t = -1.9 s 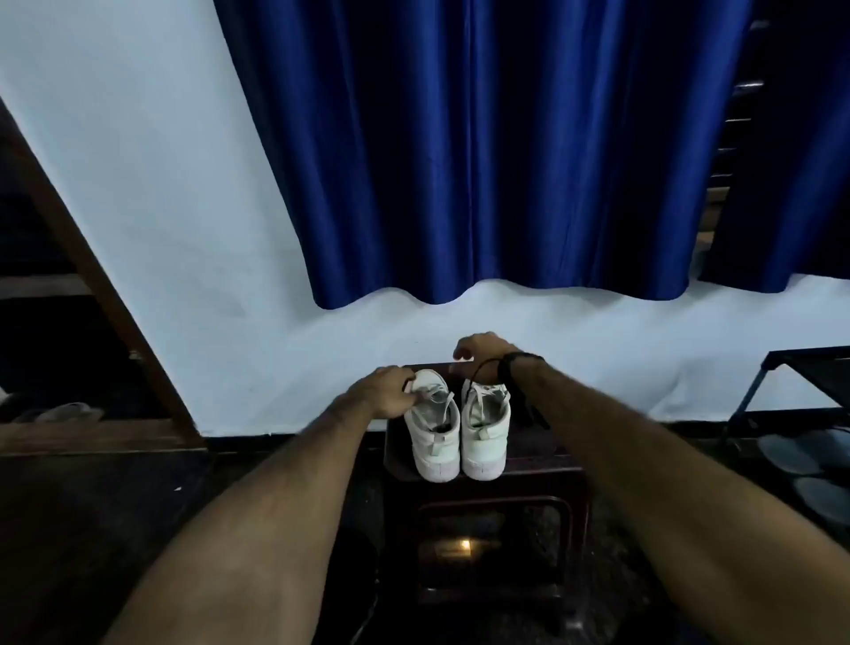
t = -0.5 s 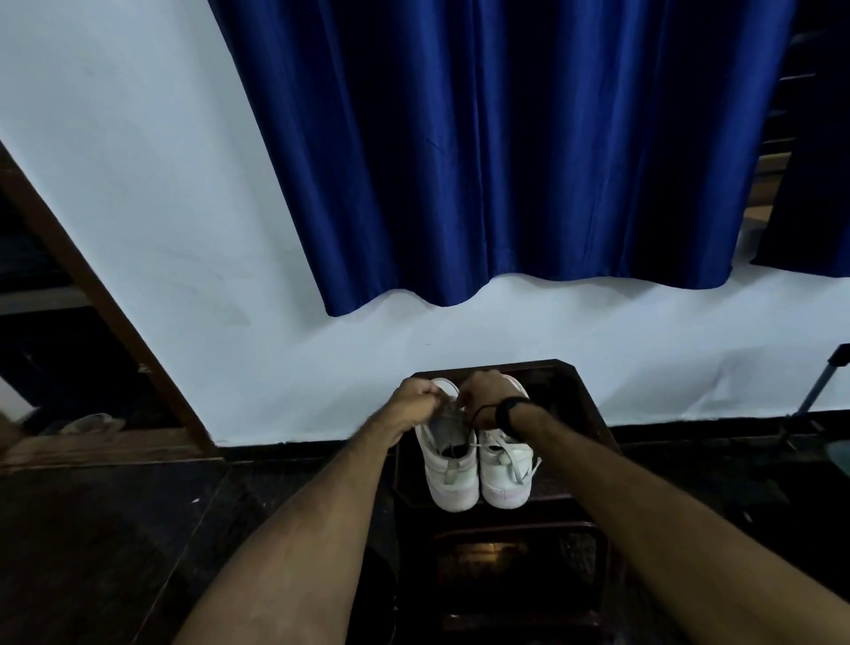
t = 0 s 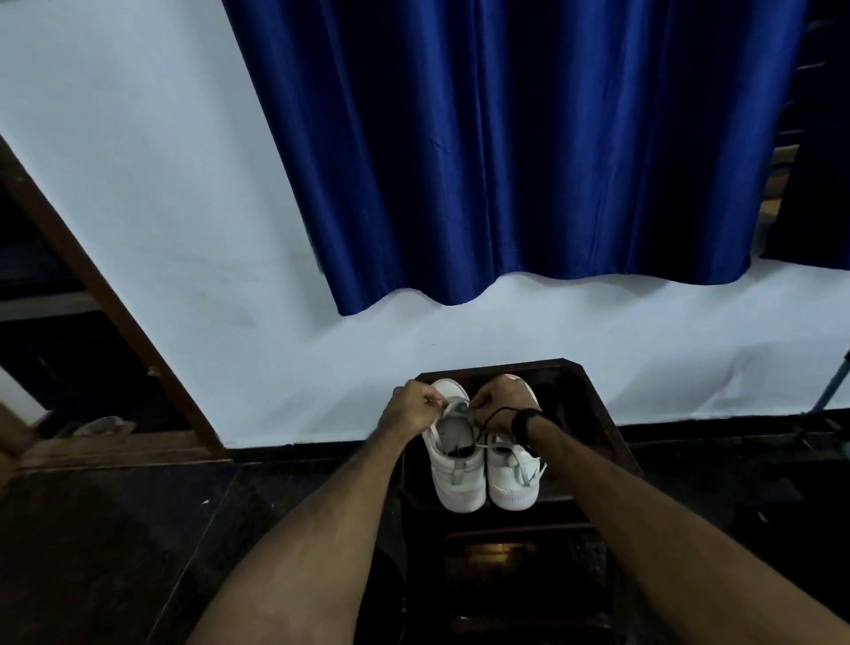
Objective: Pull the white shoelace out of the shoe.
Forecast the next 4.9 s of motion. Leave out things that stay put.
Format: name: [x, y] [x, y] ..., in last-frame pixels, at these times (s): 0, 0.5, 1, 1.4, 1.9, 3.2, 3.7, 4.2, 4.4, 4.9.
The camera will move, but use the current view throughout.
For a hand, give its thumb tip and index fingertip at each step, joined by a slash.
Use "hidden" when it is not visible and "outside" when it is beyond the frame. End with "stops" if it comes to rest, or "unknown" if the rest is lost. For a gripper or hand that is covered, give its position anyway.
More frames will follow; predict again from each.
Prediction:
white shoelace: [445, 404] [447, 400] [421, 392] [419, 412] [447, 400] [449, 403] [402, 435] [433, 409] [438, 407] [468, 386]
left hand: [435, 406]/[445, 406] [443, 396]/[447, 394] [400, 370]/[406, 380] [396, 390]/[377, 384] [430, 373]/[433, 378] [445, 398]/[447, 402] [381, 363]/[383, 361] [435, 411]/[435, 413] [444, 426]/[444, 414] [444, 432]/[435, 427]
right hand: [473, 417]/[472, 414] [475, 416]/[476, 416] [470, 412]/[475, 415] [471, 416]/[474, 417] [470, 414]/[476, 417] [472, 420]/[477, 404] [478, 416]/[478, 406] [444, 404]/[444, 400] [445, 402]/[449, 393] [496, 374]/[502, 360]

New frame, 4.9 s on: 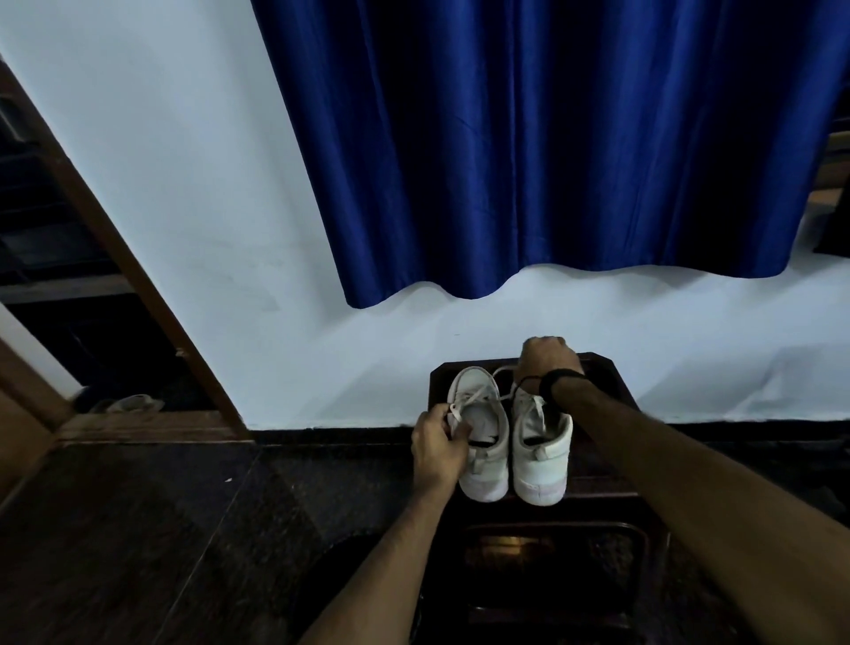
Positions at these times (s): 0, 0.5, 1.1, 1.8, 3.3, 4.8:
white shoelace: [494, 376] [496, 355] [461, 400] [496, 390] [492, 396] [481, 392]
left hand: [469, 422]/[459, 417] [469, 420]/[457, 413] [462, 423]/[456, 413] [473, 398]/[473, 399] [486, 403]/[485, 398] [465, 389]/[445, 381]
right hand: [524, 366]/[530, 351] [533, 336]/[523, 328] [484, 386]/[481, 384] [500, 402]/[502, 386] [504, 412]/[510, 406] [509, 418]/[503, 401]

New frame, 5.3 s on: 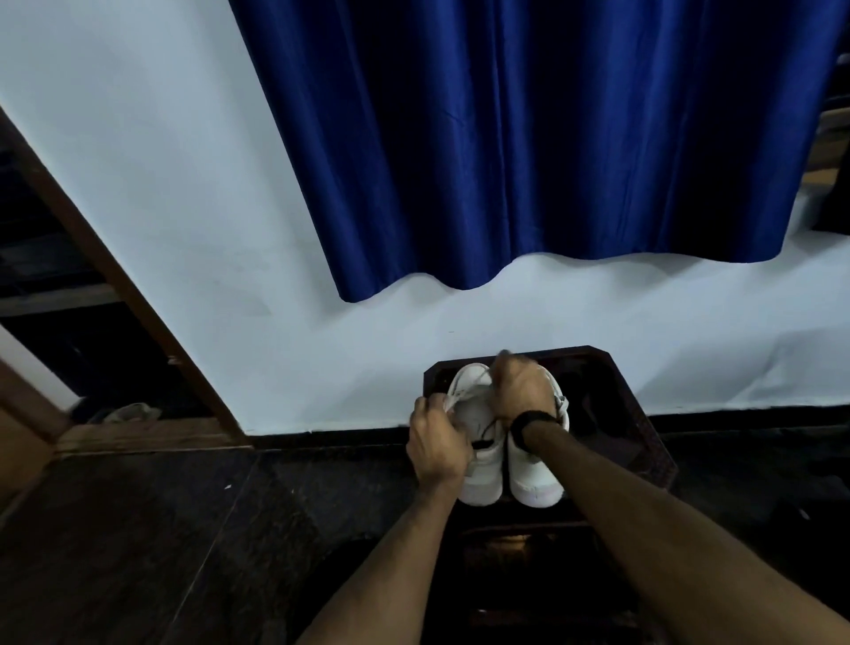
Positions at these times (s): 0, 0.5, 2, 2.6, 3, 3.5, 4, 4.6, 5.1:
white shoelace: [475, 380] [457, 389] [486, 375] [482, 366] [459, 379] [492, 391] [490, 394] [484, 394] [476, 391]
left hand: [448, 415]/[450, 403] [449, 415]/[448, 406] [449, 421]/[447, 404] [447, 416]/[447, 402] [447, 415]/[448, 403] [450, 419]/[447, 398] [470, 401]/[475, 397] [474, 393]/[473, 393] [476, 388]/[474, 395]
right hand: [499, 374]/[501, 369] [464, 393]/[463, 390] [515, 368]/[514, 357] [506, 360]/[504, 355] [471, 403]/[462, 386] [530, 353]/[520, 345] [499, 427]/[501, 422] [498, 423]/[501, 405] [501, 420]/[498, 402]

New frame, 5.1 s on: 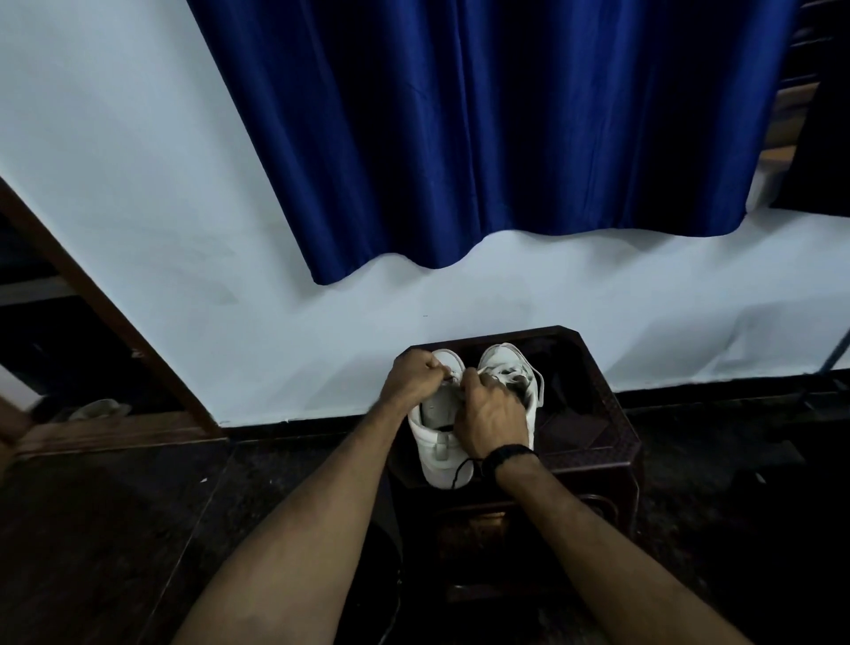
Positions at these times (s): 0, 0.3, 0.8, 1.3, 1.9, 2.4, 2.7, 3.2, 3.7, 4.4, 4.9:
white shoelace: [446, 374] [434, 378] [414, 382] [418, 358] [424, 337] [450, 345] [445, 345] [446, 303] [497, 362] [538, 383] [534, 382]
left hand: [446, 371]/[444, 378] [449, 370]/[439, 376] [447, 351]/[435, 356] [425, 317]/[431, 332] [416, 329]/[430, 330] [431, 385]/[436, 367] [425, 386]/[431, 387] [420, 288]/[440, 294] [430, 395]/[437, 380] [439, 376]/[440, 382] [446, 367]/[450, 373]
right hand: [470, 402]/[467, 383] [471, 409]/[466, 393] [472, 417]/[470, 398] [473, 418]/[472, 397] [472, 406]/[470, 389] [437, 359]/[435, 367] [468, 319]/[460, 330] [427, 377]/[433, 360] [457, 353]/[444, 364] [456, 383]/[463, 387] [469, 378]/[474, 385]

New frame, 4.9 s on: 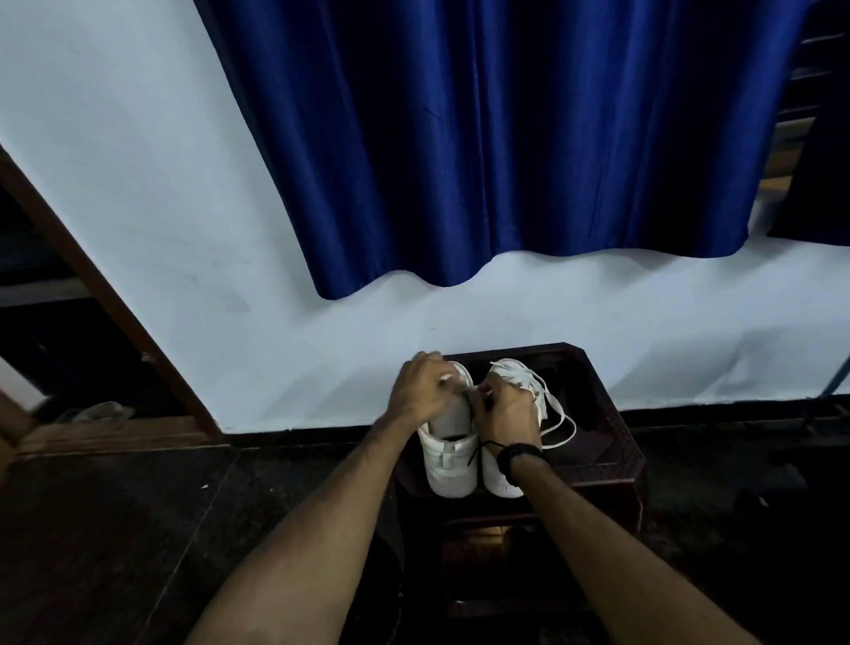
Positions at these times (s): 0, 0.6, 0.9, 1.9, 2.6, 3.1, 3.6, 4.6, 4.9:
white shoelace: [542, 396] [545, 394] [436, 357] [540, 400] [541, 394] [537, 388] [466, 363] [494, 360] [534, 392]
left hand: [455, 379]/[459, 385] [462, 393]/[465, 391] [380, 323]/[388, 323] [382, 356]/[355, 345] [425, 398]/[427, 392] [422, 395]/[422, 387] [423, 395]/[421, 385] [432, 402]/[437, 396] [425, 356]/[434, 356]
right hand: [478, 391]/[482, 398] [483, 394]/[486, 398] [483, 392]/[487, 395] [484, 395]/[488, 395] [445, 385]/[451, 382] [458, 379]/[450, 361] [484, 358]/[487, 357] [478, 358]/[486, 343] [473, 392]/[475, 369]

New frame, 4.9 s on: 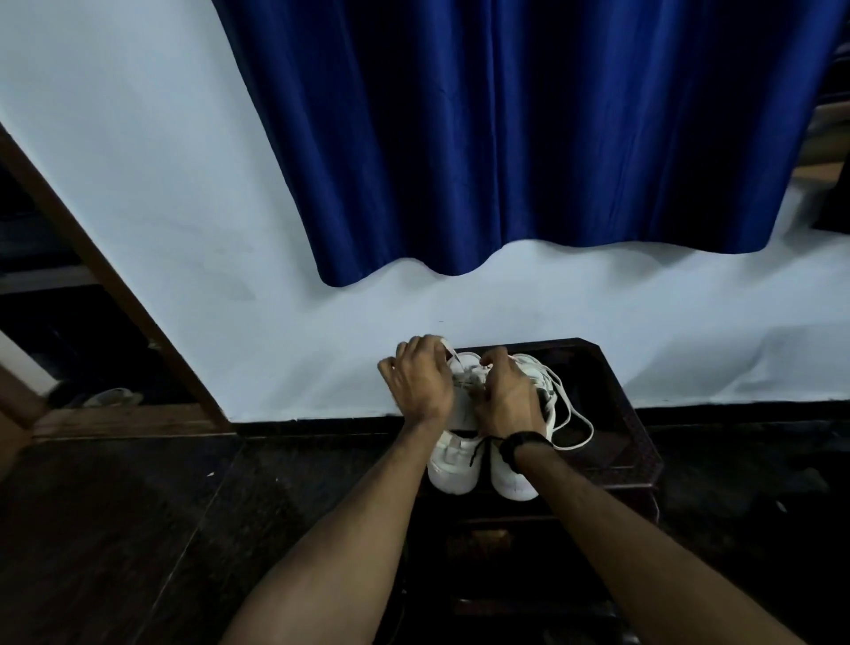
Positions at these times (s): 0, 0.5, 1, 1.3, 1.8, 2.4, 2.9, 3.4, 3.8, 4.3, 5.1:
white shoelace: [547, 391] [537, 374] [554, 373] [557, 390] [550, 381] [470, 369] [479, 377] [565, 399] [568, 396] [571, 396] [562, 388]
left hand: [433, 351]/[443, 351] [487, 355]/[496, 359] [438, 386]/[446, 377] [437, 388]/[443, 379] [434, 387]/[437, 382] [431, 384]/[435, 375] [445, 399]/[451, 381] [465, 386]/[463, 389] [470, 388]/[474, 379] [471, 383]/[469, 389] [470, 371]/[466, 381]
right hand: [483, 389]/[485, 365] [464, 376]/[471, 377] [503, 343]/[486, 356] [481, 360]/[486, 370] [456, 380]/[450, 367] [473, 362]/[477, 356] [476, 368]/[492, 361] [493, 391]/[501, 372] stops

